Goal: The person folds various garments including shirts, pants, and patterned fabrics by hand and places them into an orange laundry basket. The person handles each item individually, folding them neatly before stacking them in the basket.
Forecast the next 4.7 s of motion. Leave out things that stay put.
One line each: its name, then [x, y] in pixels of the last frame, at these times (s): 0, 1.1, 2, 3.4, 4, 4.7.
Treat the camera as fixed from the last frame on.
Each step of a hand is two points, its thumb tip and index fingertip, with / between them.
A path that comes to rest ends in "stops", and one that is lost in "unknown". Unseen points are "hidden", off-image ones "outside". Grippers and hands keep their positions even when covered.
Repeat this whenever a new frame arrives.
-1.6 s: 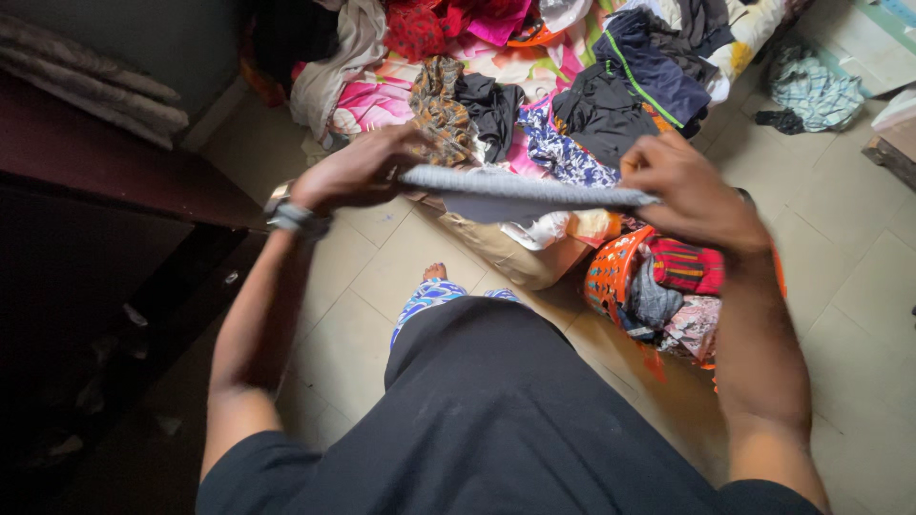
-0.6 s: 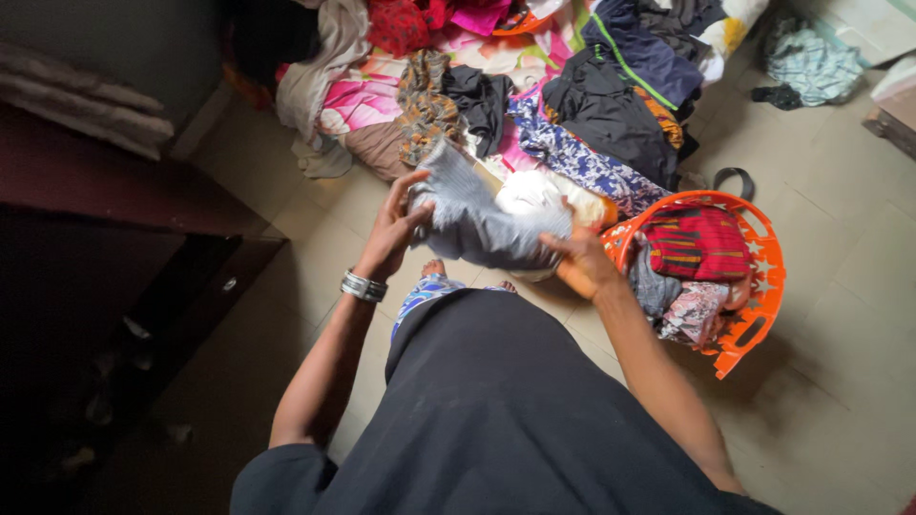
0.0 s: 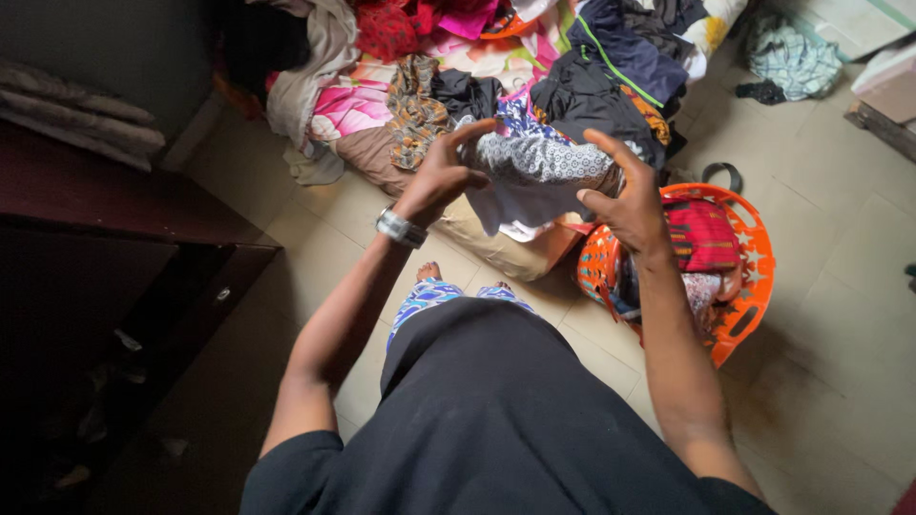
grey striped garment: [541, 172] [529, 266] [513, 191] [661, 321] [661, 328] [674, 338]
left hand: [479, 180]/[493, 126] [466, 261]/[470, 244] [444, 200]/[450, 148] [650, 351]/[639, 318] [586, 325]/[599, 301] [530, 269]/[532, 262]
right hand: [583, 192]/[591, 130] [588, 268]/[588, 246] [537, 230]/[559, 204] [688, 311]/[686, 315] [634, 326]/[663, 326] [599, 268]/[629, 264]

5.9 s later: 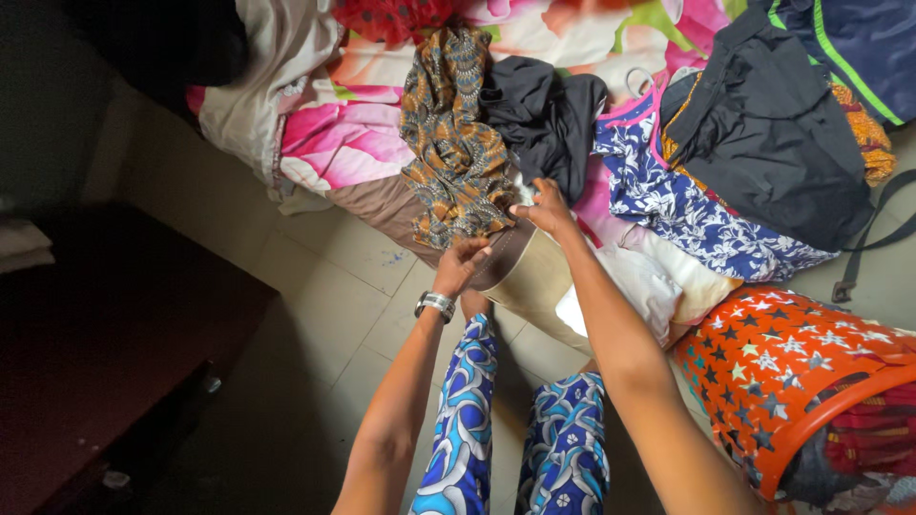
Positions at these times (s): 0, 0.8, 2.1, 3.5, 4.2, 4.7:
brown and orange patterned fabric: [455, 143] [471, 189] outside outside outside outside
left hand: [487, 253]/[485, 243] [500, 312]/[507, 308] outside outside outside outside
right hand: [511, 210]/[528, 180] [554, 267]/[540, 269] unknown

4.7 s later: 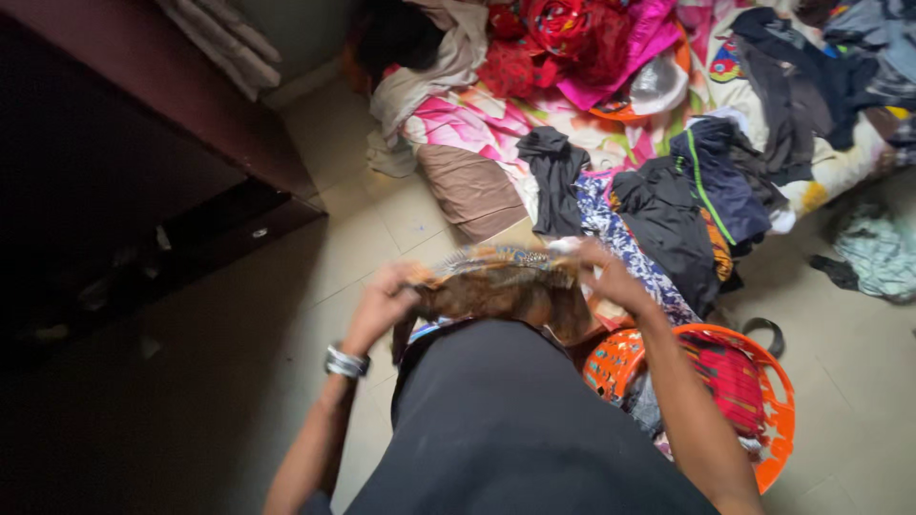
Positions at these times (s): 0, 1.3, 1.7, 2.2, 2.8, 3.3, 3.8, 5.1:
brown and orange patterned fabric: [498, 283] [525, 187] [524, 176] [535, 193] [555, 173] [567, 277] [595, 279] [627, 415]
left hand: [424, 290]/[421, 273] [476, 146]/[483, 141] [532, 176]/[540, 141] [531, 148]/[537, 128] [554, 159]/[567, 111] [538, 315]/[564, 283] [606, 290]/[606, 282] [618, 435]/[618, 407]
right hand: [577, 282]/[567, 271] [599, 154]/[598, 145] [578, 172]/[567, 127] [550, 156]/[539, 146] [559, 257]/[547, 233] [595, 257]/[577, 249] [605, 324]/[622, 262] [628, 404]/[645, 397]

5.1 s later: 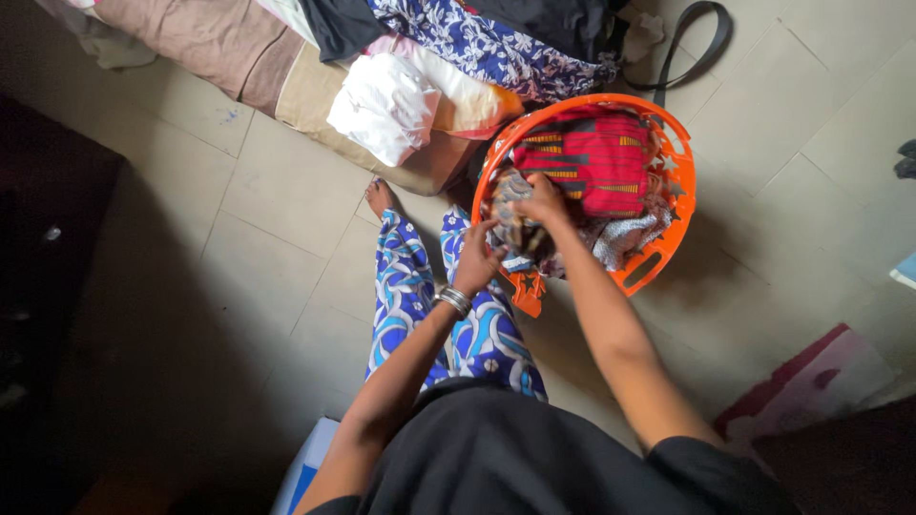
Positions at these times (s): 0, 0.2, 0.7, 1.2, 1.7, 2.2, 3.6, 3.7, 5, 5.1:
brown and orange patterned fabric: [515, 215] [507, 197] [478, 204] [442, 245] [72, 178] stops
left hand: [510, 250]/[498, 221] [527, 265]/[519, 221] [524, 256]/[522, 207] [494, 250]/[486, 214] [218, 269]/[189, 254] outside outside outside outside outside
right hand: [509, 205]/[525, 184] [507, 191]/[524, 171] [505, 205]/[499, 176] [477, 192]/[475, 163] [340, 187]/[335, 164] [10, 175]/outside outside/[6, 7] outside outside outside

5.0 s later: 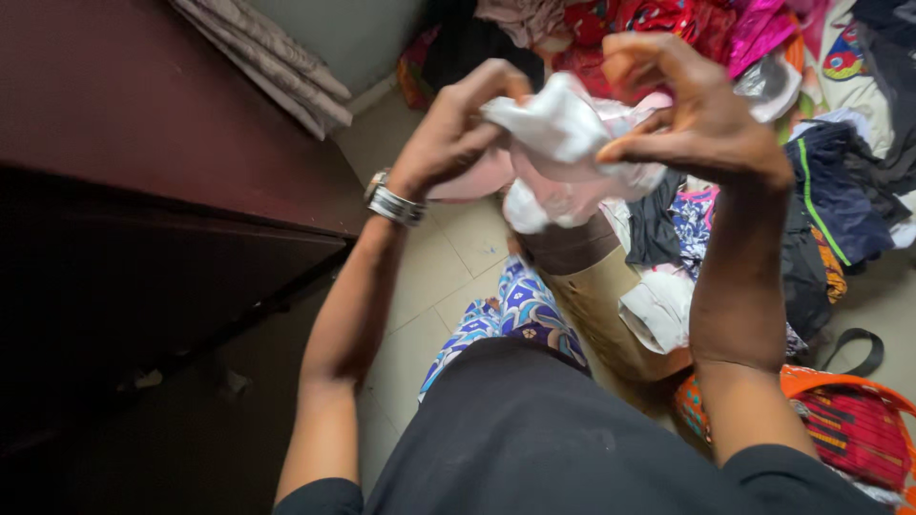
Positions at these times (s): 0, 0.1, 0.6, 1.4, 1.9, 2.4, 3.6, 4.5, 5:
pink and white garment: [565, 150] [570, 192] [784, 244] [862, 219] outside outside [819, 288] outside outside
left hand: [507, 121]/[524, 89] [566, 142]/[585, 86] [619, 229]/[616, 202] [667, 152]/[651, 154] [857, 189]/outside [840, 162]/[838, 136] [713, 312]/[709, 279] [910, 345]/outside outside
right hand: [600, 142]/[598, 94] [606, 168]/[593, 106] [857, 167]/[850, 141] [909, 86]/[902, 82] outside [852, 165]/[823, 145] [814, 254]/[785, 243] outside/[883, 329] outside

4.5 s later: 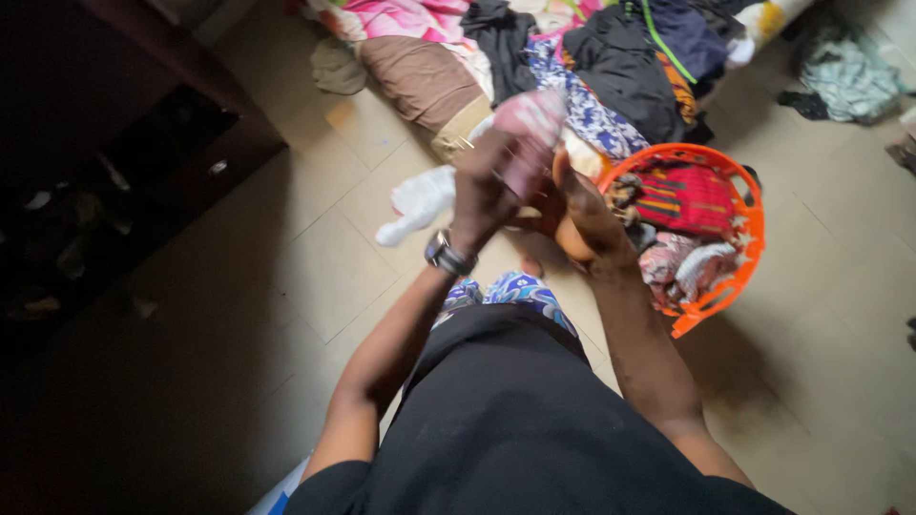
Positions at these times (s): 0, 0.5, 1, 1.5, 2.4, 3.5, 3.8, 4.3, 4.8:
pink and white garment: [508, 154] [691, 189] [713, 277] [606, 327] [718, 250] [724, 235] [718, 246] [679, 238] [679, 238]
left hand: [521, 176]/[516, 136] [628, 248]/[613, 191] [642, 241]/[667, 238] [625, 313]/[634, 301] [701, 269]/[691, 250] [690, 271]/[674, 221] [693, 268]/[668, 223] [648, 204]/[628, 199] [594, 128]/[591, 129]
right hand: [564, 174]/[538, 168] [739, 189]/[728, 169] [788, 270]/[748, 256] [622, 340]/[616, 313] [731, 248]/[737, 239] [710, 232]/[724, 213] [702, 242]/[715, 221] [617, 155]/[614, 152] [537, 136]/[539, 131]

